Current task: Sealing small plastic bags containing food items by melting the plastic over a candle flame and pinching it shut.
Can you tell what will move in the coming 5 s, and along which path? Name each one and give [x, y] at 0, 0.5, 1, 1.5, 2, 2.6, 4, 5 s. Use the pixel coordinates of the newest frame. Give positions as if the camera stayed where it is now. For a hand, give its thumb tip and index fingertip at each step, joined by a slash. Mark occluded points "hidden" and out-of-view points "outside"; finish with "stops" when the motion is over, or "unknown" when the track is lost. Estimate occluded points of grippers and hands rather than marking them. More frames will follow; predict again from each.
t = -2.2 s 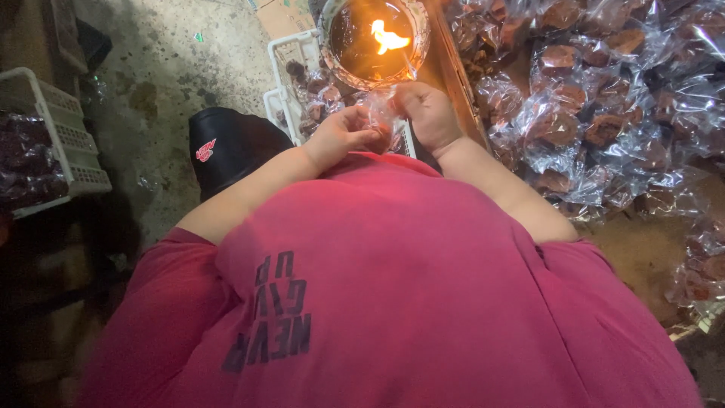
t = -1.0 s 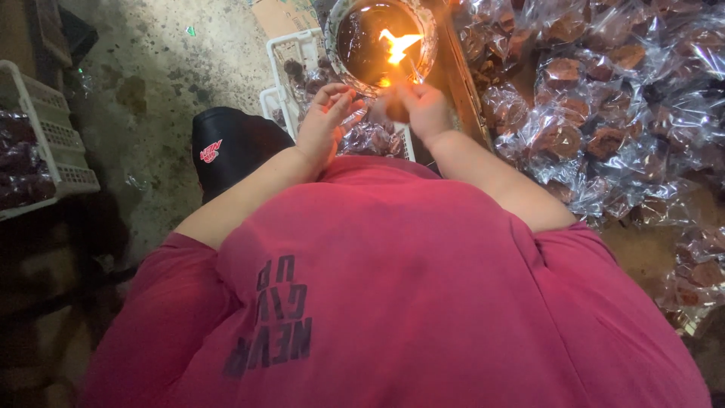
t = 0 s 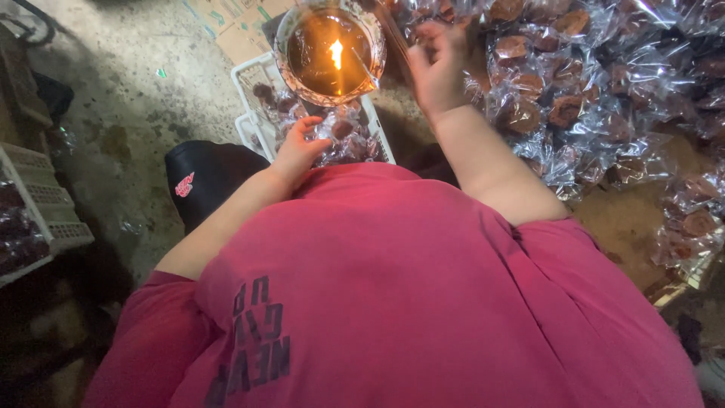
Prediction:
clear bag with brown food piece: hidden [477, 20] [335, 121] [337, 142] [351, 106] [347, 136] hidden hidden
clear bag with brown food piece: hidden hidden hidden hidden hidden hidden [334, 137] [350, 104]
left hand: [328, 143]/[323, 122] [333, 142]/[332, 128] [342, 136]/[336, 110] [327, 128]/[327, 124] [316, 124]/[317, 121] [339, 146]/[336, 135] [337, 141]/[333, 136] [311, 121]/[313, 110]
right hand: [413, 51]/[420, 31] [457, 35]/[483, 0] [340, 129]/[354, 80] [329, 135]/[331, 130] [352, 83]/[361, 99] [347, 121]/[351, 118] [335, 137]/[344, 108] [353, 81]/[357, 96]

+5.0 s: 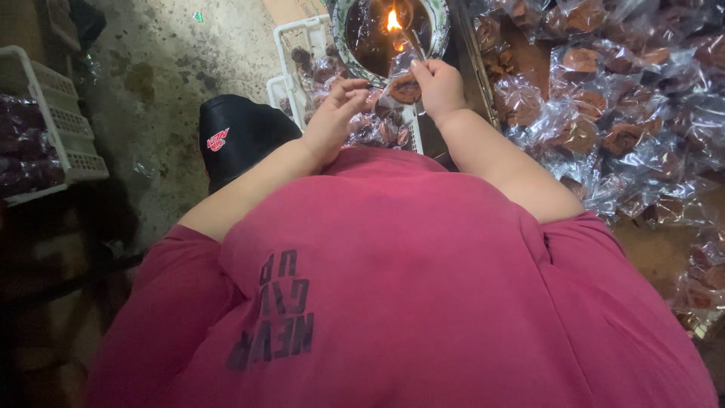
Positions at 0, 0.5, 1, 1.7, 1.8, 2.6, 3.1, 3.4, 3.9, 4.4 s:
clear bag with brown food piece: [404, 86] [389, 117] [396, 106] hidden hidden hidden hidden hidden hidden hidden
clear bag with brown food piece: hidden hidden hidden [380, 125] [383, 132] [408, 81] [381, 120] [364, 115] hidden hidden
left hand: [364, 97]/[367, 86] [385, 126]/[379, 124] [382, 123]/[380, 102] [381, 116]/[380, 114] [385, 122]/[385, 120] [357, 95]/[361, 87] [376, 131]/[379, 114] [362, 125]/[358, 96] [375, 121]/[374, 110] [374, 124]/[376, 116]
right hand: [416, 63]/[415, 80] [396, 108]/[399, 104] [529, 75]/[541, 32] [387, 108]/[387, 100] [388, 105]/[387, 102] [413, 61]/[410, 74] [387, 112]/[392, 104] [455, 53]/[460, 38] [516, 30]/[532, 5] [530, 17]/[528, 23]

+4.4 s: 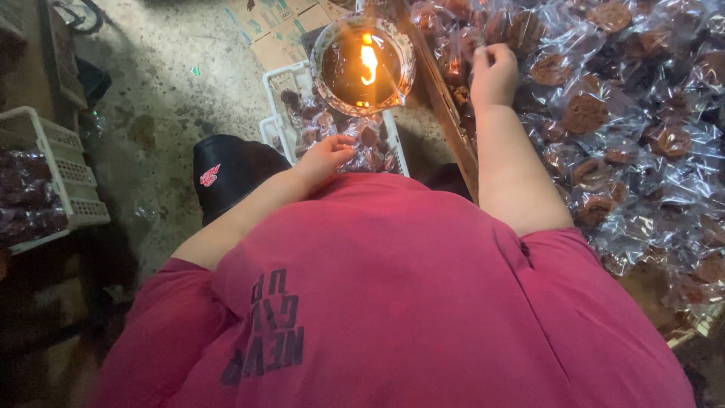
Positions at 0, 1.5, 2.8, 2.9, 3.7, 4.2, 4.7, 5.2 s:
clear bag with brown food piece: [477, 48] [364, 162] [373, 146] [374, 148] [369, 150] [402, 149] [438, 165] [435, 166]
left hand: [353, 152]/[355, 145] [370, 160]/[367, 152] [358, 140]/[363, 141] [363, 140]/[370, 140] [346, 125]/[343, 126] [328, 130]/[327, 131] [385, 141]/[382, 140] [343, 134]/[341, 143]
right hand: [481, 50]/[481, 54] [363, 145]/[352, 138] [370, 126]/[368, 131] [368, 124]/[369, 129] [361, 141]/[360, 145] [397, 146]/[398, 145] [436, 164]/[432, 160] [434, 163]/[433, 160]

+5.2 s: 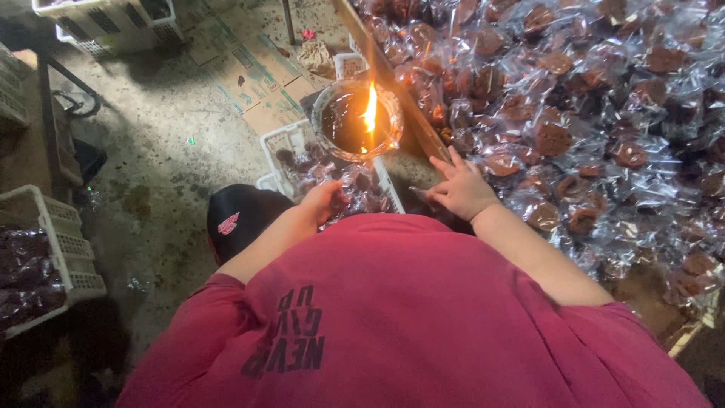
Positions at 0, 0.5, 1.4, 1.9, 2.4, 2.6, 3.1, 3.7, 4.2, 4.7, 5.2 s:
clear bag with brown food piece: [432, 201] [430, 199] [403, 178] [356, 200] [366, 169] [354, 189] hidden hidden hidden hidden hidden
clear bag with brown food piece: hidden hidden hidden hidden hidden hidden hidden [367, 170] [352, 195] [346, 194] [361, 165]
left hand: [343, 182]/[341, 190] [346, 173]/[341, 189] [365, 193]/[367, 186] [329, 168]/[344, 171] [352, 186]/[350, 181] [355, 198]/[350, 183] [351, 196]/[345, 182] [358, 190]/[355, 164] [349, 178]/[347, 178] [346, 178]/[344, 179] [341, 175]/[341, 172]
right hand: [431, 198]/[429, 196] [428, 197]/[429, 194] [401, 173]/[397, 171] [354, 188]/[355, 189] [367, 154]/[368, 160] [356, 171]/[361, 178] [419, 135]/[420, 126] [379, 157]/[379, 154] [350, 189]/[349, 182] [348, 188]/[348, 182] [366, 148]/[365, 161]

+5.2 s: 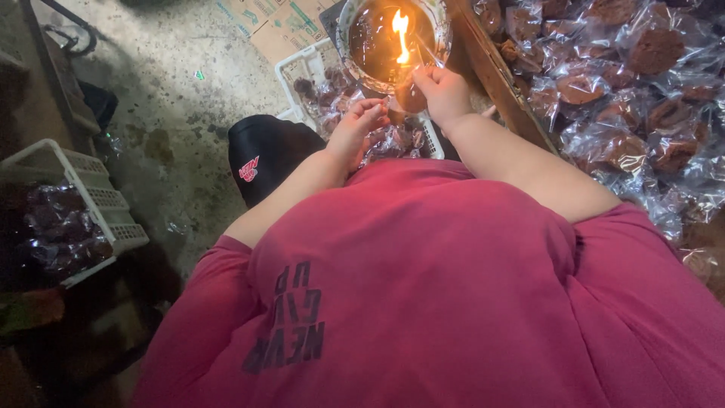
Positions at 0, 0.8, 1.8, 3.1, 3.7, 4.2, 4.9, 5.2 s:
clear bag with brown food piece: [409, 94] [398, 123] hidden hidden hidden hidden hidden hidden
clear bag with brown food piece: hidden hidden [521, 18] [396, 129] [412, 85] [397, 125] hidden hidden
clear bag with brown food piece: hidden hidden hidden hidden hidden hidden [681, 36] [482, 72]
left hand: [382, 108]/[381, 103] [396, 130]/[390, 123] [387, 123]/[389, 115] [403, 118]/[399, 119] [364, 95]/[376, 96] [399, 126]/[391, 118] [388, 125]/[389, 116] [385, 109]/[403, 111]
right hand: [416, 71]/[414, 89] [420, 92]/[417, 85] [515, 24]/outside [404, 102]/[404, 105] [419, 64]/[419, 84] [399, 116]/[404, 114] [660, 36]/[685, 19] [464, 78]/[467, 68]

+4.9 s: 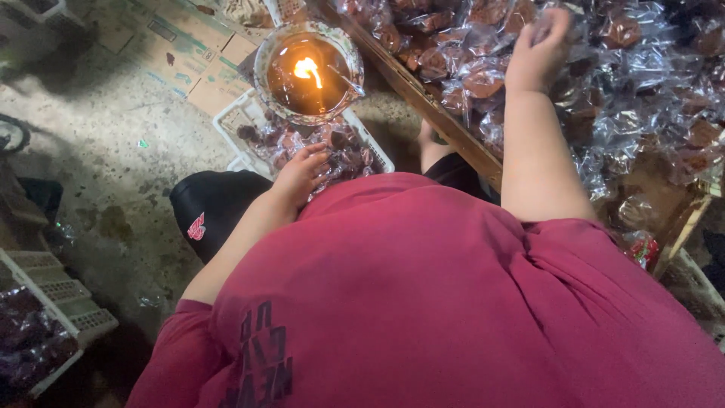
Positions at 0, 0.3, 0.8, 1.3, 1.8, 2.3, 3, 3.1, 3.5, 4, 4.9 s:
clear bag with brown food piece: [545, 27] [385, 93] [328, 152] [335, 152] [341, 158] [333, 157] [330, 139] [325, 144] [330, 152] hidden hidden
clear bag with brown food piece: hidden hidden hidden hidden hidden hidden hidden hidden hidden [423, 62] [330, 149]
left hand: [324, 154]/[325, 146] [316, 142]/[335, 139] [336, 166]/[327, 139] [330, 156]/[322, 137] [328, 150]/[332, 148] [315, 142]/[315, 138] [324, 153]/[319, 135] [325, 153]/[318, 140] [332, 157]/[320, 155] [316, 157]/[305, 141] [330, 152]/[321, 135]
right hand: [529, 30]/[543, 14] [372, 102]/[370, 93] [330, 136]/[335, 133] [339, 160]/[335, 134] [338, 140]/[338, 141] [332, 150]/[329, 147] [321, 112]/[335, 130] [319, 117]/[327, 141] [346, 120]/[343, 117] [425, 72]/[418, 45] [335, 140]/[338, 121]

